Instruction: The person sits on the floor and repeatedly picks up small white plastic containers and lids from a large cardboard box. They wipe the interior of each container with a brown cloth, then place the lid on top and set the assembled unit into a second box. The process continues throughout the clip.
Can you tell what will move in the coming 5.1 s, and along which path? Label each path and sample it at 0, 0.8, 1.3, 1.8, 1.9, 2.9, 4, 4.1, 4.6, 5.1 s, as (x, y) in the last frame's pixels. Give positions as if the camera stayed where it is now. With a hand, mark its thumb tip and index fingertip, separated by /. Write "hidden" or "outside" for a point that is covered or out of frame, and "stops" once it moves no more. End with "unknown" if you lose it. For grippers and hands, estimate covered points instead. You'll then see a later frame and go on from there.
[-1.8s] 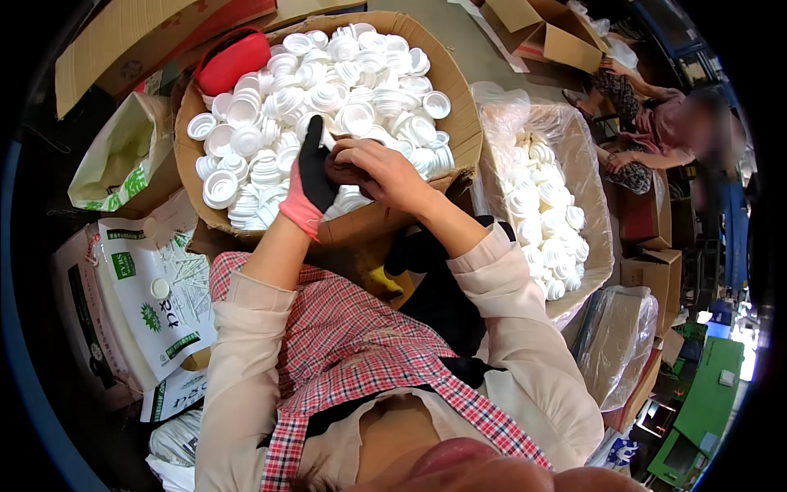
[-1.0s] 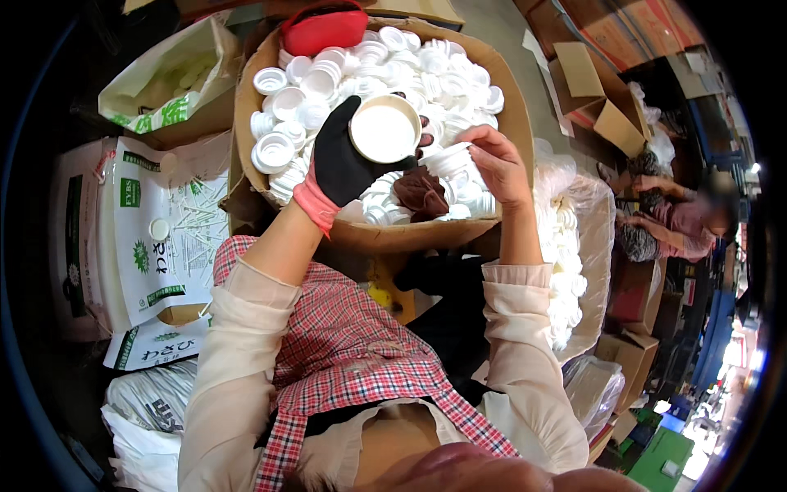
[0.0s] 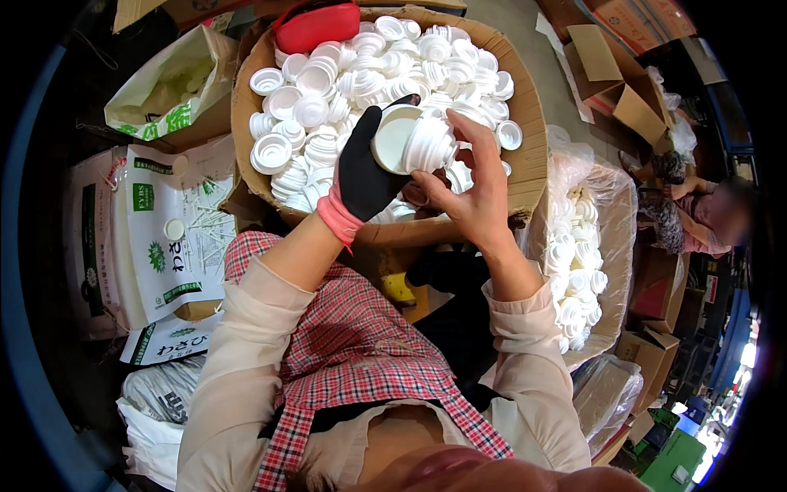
shallow cream plastic container: (401, 139) (406, 146) (425, 159) (391, 133) (407, 133) hidden hidden hidden hidden hidden
white ridged plastic lid: (430, 144) (413, 145) (434, 159) (392, 145) (405, 145) hidden hidden hidden hidden hidden
left hand: (420, 156)/(417, 115) (405, 145)/(419, 114) (434, 183)/(426, 129) (404, 149)/(408, 110) (407, 151)/(411, 110) (255, 100)/(271, 77) (247, 102)/(268, 83) (247, 97)/(267, 83) (237, 90)/(251, 75) (246, 89)/(265, 70)
right hand: (422, 173)/(446, 118) (409, 186)/(432, 131) (471, 115)/(432, 138) (397, 147)/(401, 113) (407, 152)/(421, 113) (368, 177)/(366, 145) (341, 201)/(319, 185) (342, 204)/(316, 179) (387, 161)/(365, 139) (316, 97)/(307, 83)

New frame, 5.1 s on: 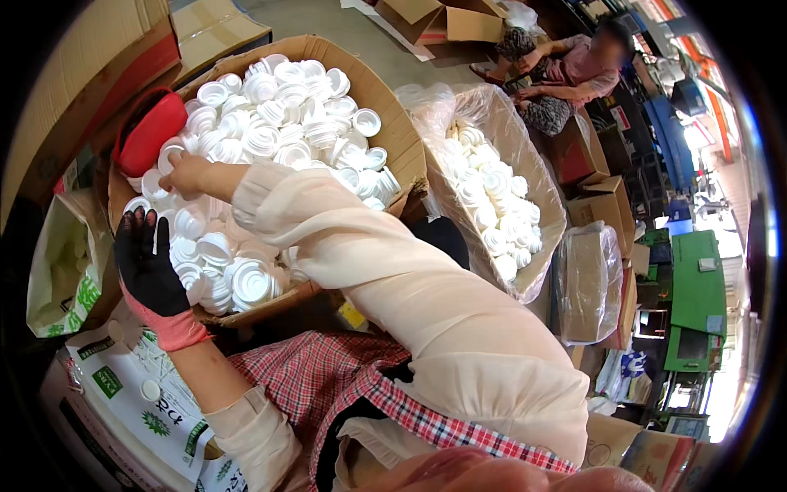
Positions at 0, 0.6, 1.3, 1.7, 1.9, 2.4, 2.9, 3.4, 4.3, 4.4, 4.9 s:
shallow cream plastic container: (150, 390) (150, 390) (150, 390) (150, 390) (150, 390) (150, 390) (150, 390) (150, 390) (144, 326) (142, 328) (122, 344)
shallow cream plastic container: (116, 336) (116, 336) (116, 336) (116, 336) (116, 336) (116, 336) (116, 336) hidden hidden hidden (94, 315)
shallow cream plastic container: hidden hidden hidden (206, 420) (225, 401) (252, 374) (218, 357) (155, 315) (240, 250) stops
shallow cream plastic container: hidden hidden (181, 324) (181, 324) (181, 324) (181, 324) (179, 326) (155, 304) (254, 207) stops
left hand: (123, 245)/(127, 215) (139, 232)/(145, 206) (169, 227)/(168, 204) (141, 224)/(147, 206) (99, 314)/(86, 307) (251, 364)/(234, 364) (197, 320)/(188, 315) (161, 346)/(133, 322) (132, 322)/(129, 318) (138, 323)/(135, 317) (114, 346)/(107, 331)
right hand: (182, 200)/(167, 191) (231, 174)/(229, 138) (253, 110)/(261, 65) (278, 155)/(263, 139) (292, 212)/(270, 198) (294, 271)/(292, 258) (296, 277)/(297, 265) (301, 268)/(295, 262) (324, 278)/(312, 270) (325, 276)/(313, 270) (302, 291)/(303, 286)

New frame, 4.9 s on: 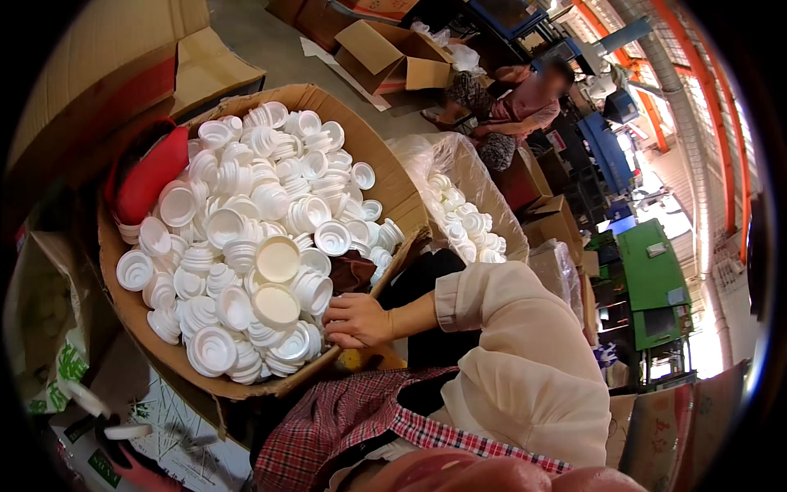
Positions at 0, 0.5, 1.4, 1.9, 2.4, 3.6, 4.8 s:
brown cloth: (352, 272) (352, 272) (381, 233) (384, 254) (377, 277) (390, 255) (394, 248)
shallow cream plastic container: (127, 432) (212, 293) (375, 258) (398, 260) (392, 258) (372, 270) (434, 284)
shallow cream plastic container: (86, 399) (162, 259) (219, 261) stops
left hand: (119, 435)/(106, 417) (183, 317)/(162, 297) (356, 248)/(328, 213) (377, 256)/(371, 233) (370, 255)/(355, 231) (345, 280)/(314, 252) (276, 276)/(253, 258)
right hand: (334, 338)/(333, 333) (366, 240)/(365, 216) (395, 223)/(381, 194) (383, 272)/(390, 253) (387, 290)/(380, 277) (387, 248)/(382, 229) (402, 242)/(387, 236)

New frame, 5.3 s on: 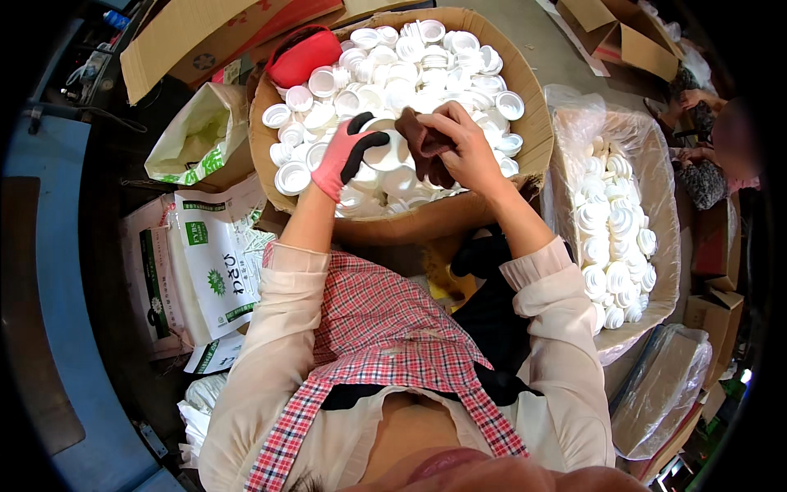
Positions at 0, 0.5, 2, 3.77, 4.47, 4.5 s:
brown cloth: (425, 144) (386, 171) (429, 152) (414, 186) stops
shallow cream plastic container: (318, 117) (318, 117) (341, 113) (354, 131) (336, 125) (333, 129)
white ridged plastic lid: hidden hidden hidden (422, 109) (456, 106) (454, 107)
left hand: (380, 138)/(375, 122) (394, 149)/(395, 129) (348, 117)/(350, 98) (313, 110)/(368, 95) (363, 134)/(349, 94) (343, 135)/(347, 94)
right hand: (436, 146)/(419, 122) (395, 155)/(373, 133) (436, 142)/(422, 116) (401, 137)/(420, 83) (487, 87)/(453, 70) (481, 89)/(453, 72)

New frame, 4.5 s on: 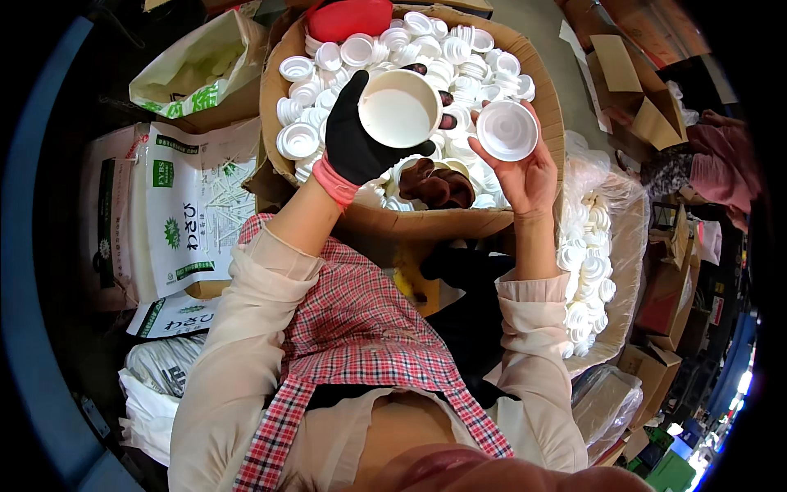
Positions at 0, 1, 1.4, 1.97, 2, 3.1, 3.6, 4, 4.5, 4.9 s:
shallow cream plastic container: (400, 108) (424, 149) (425, 145) (440, 144) (444, 145) (596, 270) hidden hidden hidden hidden
shallow cream plastic container: hidden hidden hidden hidden hidden hidden (373, 156) (374, 102) (391, 106) (423, 122)
white ridged plastic lid: (507, 130) (439, 151) (439, 148) (446, 144) (450, 143) (598, 265) hidden hidden hidden hidden
white ridged plastic lid: hidden hidden hidden hidden hidden hidden hidden hidden (465, 121) (489, 121)
left hand: (413, 119)/(424, 78) (434, 154)/(445, 125) (437, 166)/(446, 125) (440, 160)/(441, 129) (442, 159)/(440, 129) (397, 116)/(391, 103) (369, 133)/(358, 124) (356, 107)/(372, 89) (406, 145)/(397, 93) (411, 151)/(404, 97)
right hand: (542, 127)/(516, 98) (437, 178)/(452, 130) (435, 177)/(451, 129) (465, 136)/(465, 113) (471, 127)/(465, 116) (587, 257)/(608, 260) (473, 158)/(471, 148) (483, 140)/(480, 134) (479, 134)/(477, 129) (497, 138)/(506, 101)

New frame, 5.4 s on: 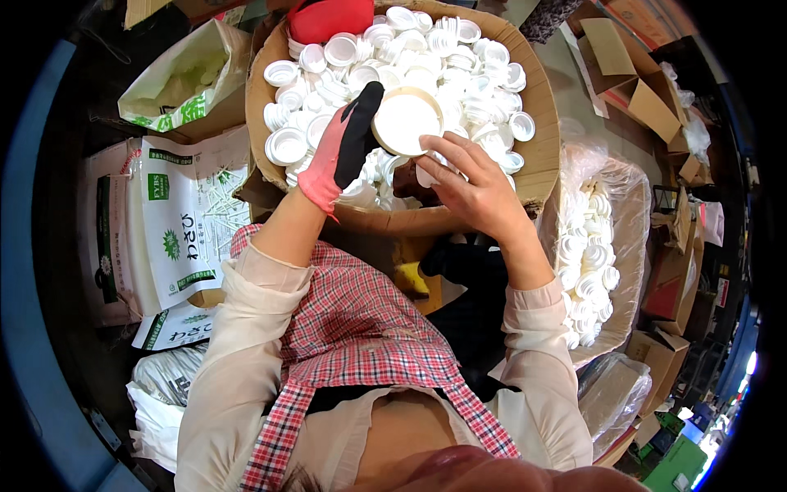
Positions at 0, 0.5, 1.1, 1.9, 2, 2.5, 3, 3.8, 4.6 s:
shallow cream plastic container: (407, 121) (417, 120) (400, 100) (401, 139) (403, 137) (393, 129) (396, 130) (407, 136) (415, 142)
white ridged plastic lid: (433, 169) (444, 165) (441, 159) (483, 144) (478, 145) (467, 135) (469, 127) (445, 151) (427, 145)
left hand: (374, 101)/(391, 98) (387, 116)/(395, 96) (364, 104)/(390, 92) (413, 147)/(427, 113) (404, 119)/(431, 110) (389, 123)/(423, 102) (423, 152)/(414, 109) (421, 152)/(426, 112) (419, 151)/(425, 112)
right hand: (448, 179)/(428, 159) (451, 183)/(437, 156) (447, 184)/(444, 132) (499, 140)/(495, 121) (497, 131)/(485, 124) (488, 140)/(461, 120) (489, 138)/(476, 105) (433, 179)/(465, 121) (422, 179)/(436, 123)

